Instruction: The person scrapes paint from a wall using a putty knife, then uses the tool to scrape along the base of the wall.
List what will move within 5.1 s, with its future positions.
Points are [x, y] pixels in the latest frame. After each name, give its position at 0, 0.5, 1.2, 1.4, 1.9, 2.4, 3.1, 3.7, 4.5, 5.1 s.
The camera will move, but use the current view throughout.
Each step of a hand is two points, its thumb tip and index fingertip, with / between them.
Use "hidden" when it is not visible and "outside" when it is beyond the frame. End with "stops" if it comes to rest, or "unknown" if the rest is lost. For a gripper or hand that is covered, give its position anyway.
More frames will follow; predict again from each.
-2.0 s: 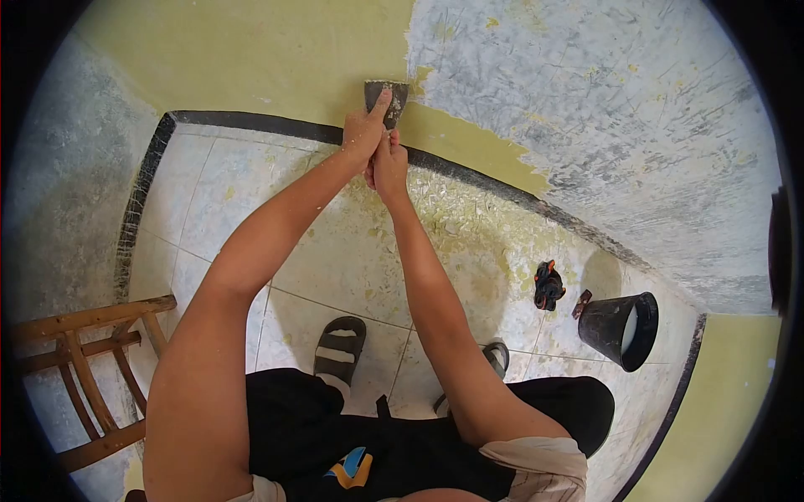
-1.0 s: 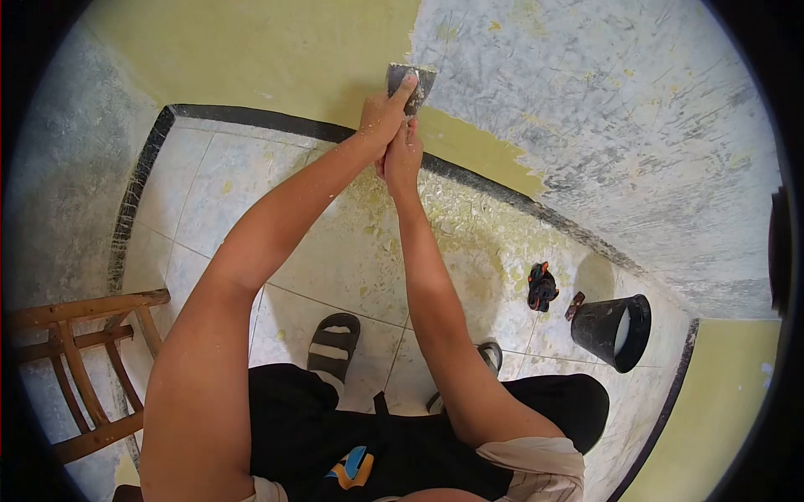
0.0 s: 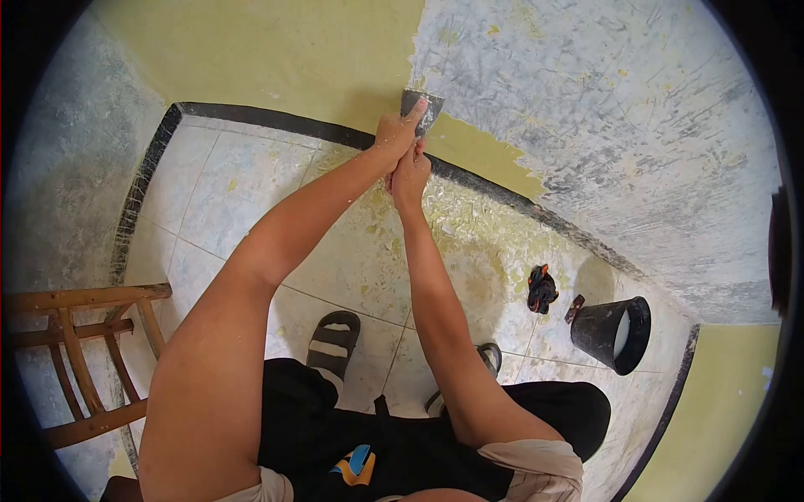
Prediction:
metal putty knife: [420, 123] [422, 86] [435, 135] [432, 132] [436, 129] [428, 106] [429, 129] [435, 127] [428, 137] [426, 115]
left hand: [424, 101]/[416, 131] [423, 66]/[424, 101] [426, 115]/[435, 143] [422, 112]/[431, 137] [424, 108]/[433, 135] [413, 91]/[440, 119] [423, 104]/[427, 136] [422, 104]/[430, 133] [423, 112]/[425, 146] [420, 91]/[423, 127]
right hand: [411, 137]/[394, 159] [420, 104]/[414, 122] [429, 148]/[415, 176] [425, 144]/[412, 174] [429, 142]/[416, 167] [432, 123]/[437, 136] [421, 142]/[404, 165] [426, 144]/[423, 157] [419, 155]/[409, 174] [420, 128]/[403, 151]

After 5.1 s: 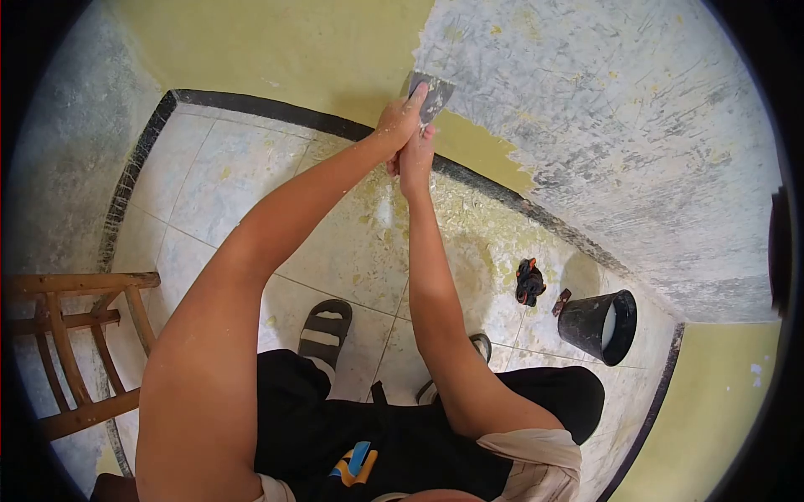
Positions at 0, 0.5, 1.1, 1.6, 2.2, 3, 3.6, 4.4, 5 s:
metal putty knife: [426, 107] [411, 122] [416, 121] [421, 119] [424, 102] [419, 142] [416, 143] [423, 133] [425, 115]
left hand: [422, 83]/[422, 118] [408, 104]/[413, 131] [414, 99]/[414, 133] [414, 96]/[422, 129] [420, 78]/[423, 120] [427, 136]/[418, 154] [418, 142]/[398, 155] [423, 125]/[418, 148] [419, 99]/[431, 118]
right hand: [420, 118]/[403, 140] [407, 135]/[387, 157] [412, 129]/[397, 149] [416, 131]/[402, 152] [419, 117]/[410, 130] [422, 156]/[395, 179] [423, 151]/[393, 171] [429, 145]/[400, 164] [422, 127]/[406, 144]

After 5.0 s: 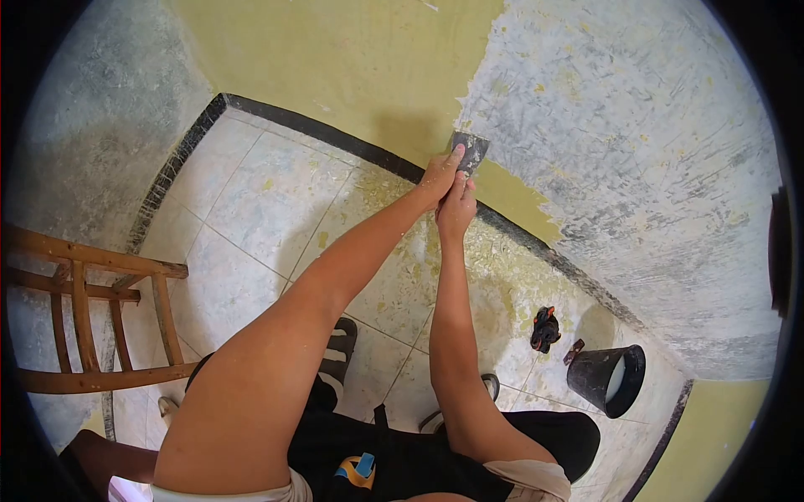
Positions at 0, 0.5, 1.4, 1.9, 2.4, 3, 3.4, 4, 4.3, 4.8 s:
metal putty knife: [466, 162] [463, 132] [471, 160] [472, 159] [475, 158] [473, 160] [472, 160] [473, 156] [480, 132] [464, 169]
left hand: [462, 146]/[471, 165] [453, 118]/[467, 145] [467, 142]/[462, 174] [468, 142]/[464, 173] [476, 138]/[471, 169] [469, 138]/[473, 160] [469, 142]/[473, 163] [468, 137]/[470, 163] [476, 107]/[483, 134] [464, 152]/[460, 184]
right hand: [462, 173]/[445, 187] [462, 148]/[464, 156] [462, 174]/[438, 177] [465, 174]/[444, 174] [469, 173]/[450, 175] [464, 173]/[455, 179] [462, 172]/[452, 179] [464, 170]/[452, 175] [470, 146]/[458, 149] [458, 182]/[438, 196]

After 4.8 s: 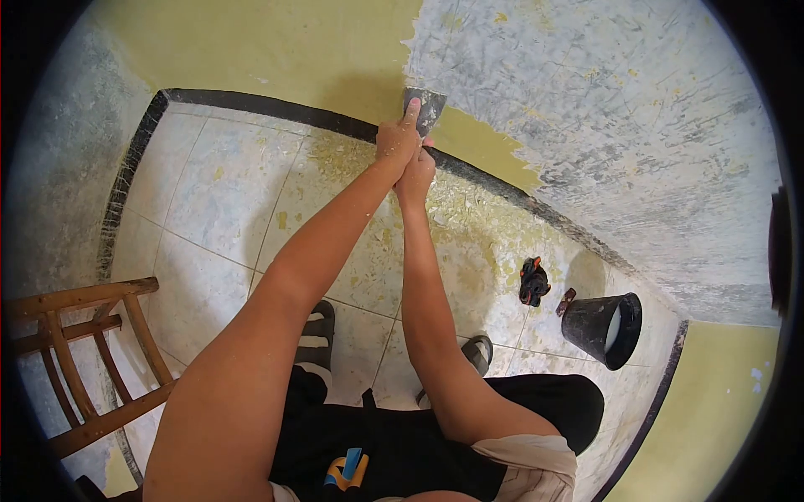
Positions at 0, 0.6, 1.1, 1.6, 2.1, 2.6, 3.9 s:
metal putty knife: [422, 120] [415, 123] [422, 77] [417, 128] [415, 139] [399, 49] [469, 232]
left hand: [420, 101]/[420, 138] [411, 102]/[407, 135] [416, 56]/[427, 86] [410, 105]/[417, 133] [415, 117]/[417, 149] [354, 42]/[409, 68] [292, 167]/[276, 174]
right hand: [416, 136]/[396, 154] [406, 135]/[386, 143] [418, 92]/[415, 95] [414, 140]/[406, 148] [408, 152]/[404, 153] [405, 75]/[399, 84] [470, 231]/[492, 244]

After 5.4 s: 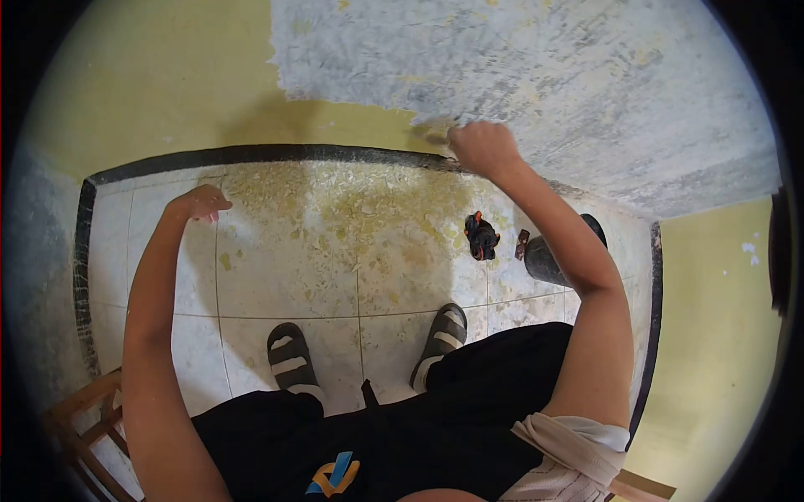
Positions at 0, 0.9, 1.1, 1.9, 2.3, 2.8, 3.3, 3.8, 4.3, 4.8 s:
metal putty knife: [438, 136] [390, 162] [384, 216] [375, 228] [347, 234] [375, 213] [420, 229] [467, 172] stops
right hand: [456, 151]/[465, 148] [406, 167]/[415, 160] [399, 217]/[409, 207] [402, 229]/[407, 210] [384, 233]/[389, 214] [394, 219]/[405, 196] [433, 235]/[436, 214] [475, 180]/[487, 175] [480, 181]/[481, 165] [475, 185]/[479, 174]

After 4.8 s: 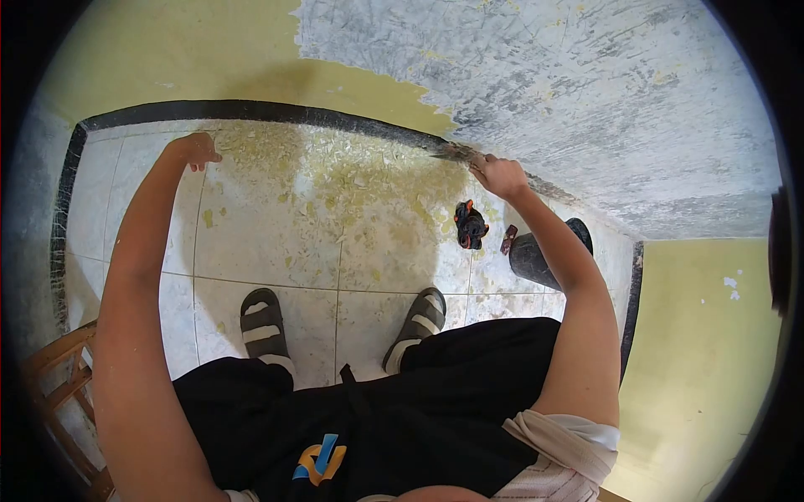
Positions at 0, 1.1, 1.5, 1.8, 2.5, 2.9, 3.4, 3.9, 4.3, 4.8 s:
metal putty knife: [462, 156] [433, 170] [430, 145] [450, 142] [402, 130] [400, 127] [407, 127] [402, 108] [368, 120] [391, 128]
left hand: [219, 159]/[205, 165] [226, 157]/[212, 162] [361, 198]/[354, 206] [435, 138]/[439, 149] [397, 113]/[397, 137] [399, 107]/[402, 130] [399, 108]/[416, 117] [375, 100]/[405, 100] [354, 103]/[376, 116] [392, 109]/[394, 132]
right hand: [474, 172]/[479, 162] [446, 176]/[455, 170] [449, 161]/[455, 155] [458, 165]/[455, 167] [391, 146]/[384, 151] [391, 142]/[386, 149] [404, 140]/[410, 143] [411, 118]/[423, 115] [364, 140]/[366, 141] [382, 143]/[375, 148]

